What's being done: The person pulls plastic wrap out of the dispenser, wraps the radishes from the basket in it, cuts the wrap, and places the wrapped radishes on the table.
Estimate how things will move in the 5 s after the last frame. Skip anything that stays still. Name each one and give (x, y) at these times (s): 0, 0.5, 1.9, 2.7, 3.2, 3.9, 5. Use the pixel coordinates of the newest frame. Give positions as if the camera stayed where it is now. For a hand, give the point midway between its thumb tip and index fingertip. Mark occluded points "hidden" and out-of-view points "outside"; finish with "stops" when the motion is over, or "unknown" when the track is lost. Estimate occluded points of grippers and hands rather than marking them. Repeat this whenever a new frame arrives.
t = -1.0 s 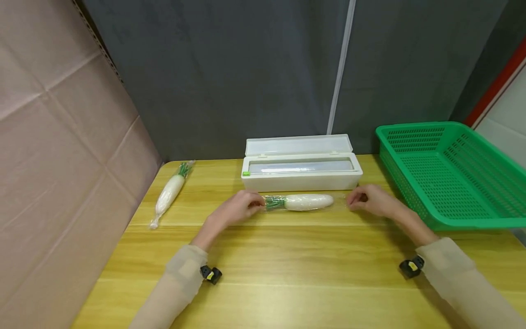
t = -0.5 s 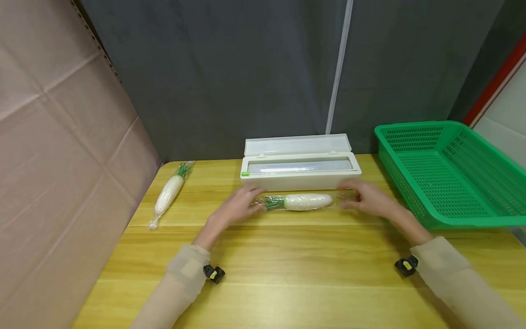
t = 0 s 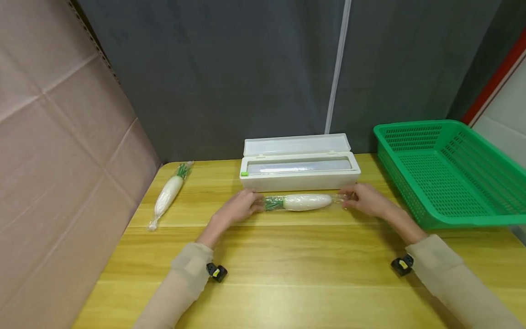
plastic-wrapped white radish: (301, 202) (301, 197) (302, 178) (295, 177) (295, 183) (298, 184) (275, 184)
left hand: (264, 207) (261, 202) (252, 186) (241, 180) (247, 179) (250, 174) (276, 188)
right hand: (341, 201) (346, 192) (359, 169) (352, 178) (338, 179) (321, 199) (295, 208)

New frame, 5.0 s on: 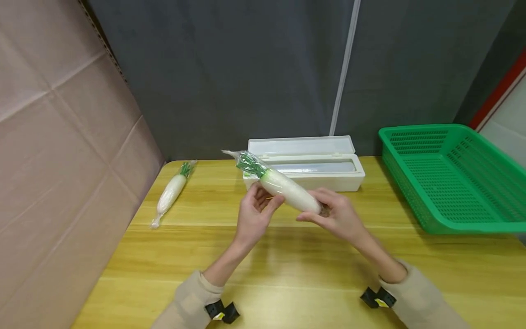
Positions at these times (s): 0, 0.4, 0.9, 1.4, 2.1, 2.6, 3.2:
plastic-wrapped white radish: (280, 186) (271, 177) (250, 168) (235, 173) (220, 186) (206, 188) (199, 192)
left hand: (281, 189) (271, 180) (249, 167) (231, 166) (219, 176) (206, 178) (200, 183)
right hand: (300, 210) (298, 199) (302, 195) (312, 190) (322, 191) (330, 194) (335, 194)

